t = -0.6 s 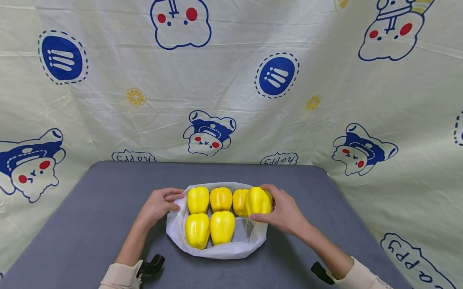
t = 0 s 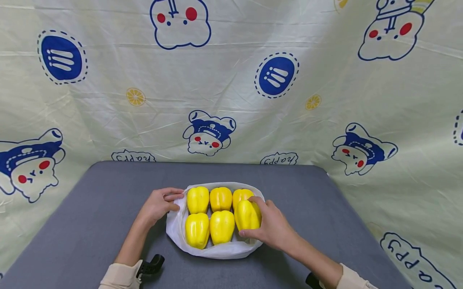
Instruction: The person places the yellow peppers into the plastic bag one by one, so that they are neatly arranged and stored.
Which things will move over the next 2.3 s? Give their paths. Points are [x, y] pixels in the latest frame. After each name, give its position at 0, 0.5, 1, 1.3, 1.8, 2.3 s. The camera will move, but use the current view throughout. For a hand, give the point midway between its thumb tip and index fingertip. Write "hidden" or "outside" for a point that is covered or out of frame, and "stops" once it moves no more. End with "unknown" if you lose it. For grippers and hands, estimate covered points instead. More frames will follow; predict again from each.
yellow bell pepper: [248, 217] [248, 223] stops
right hand: [252, 215] [251, 221] stops

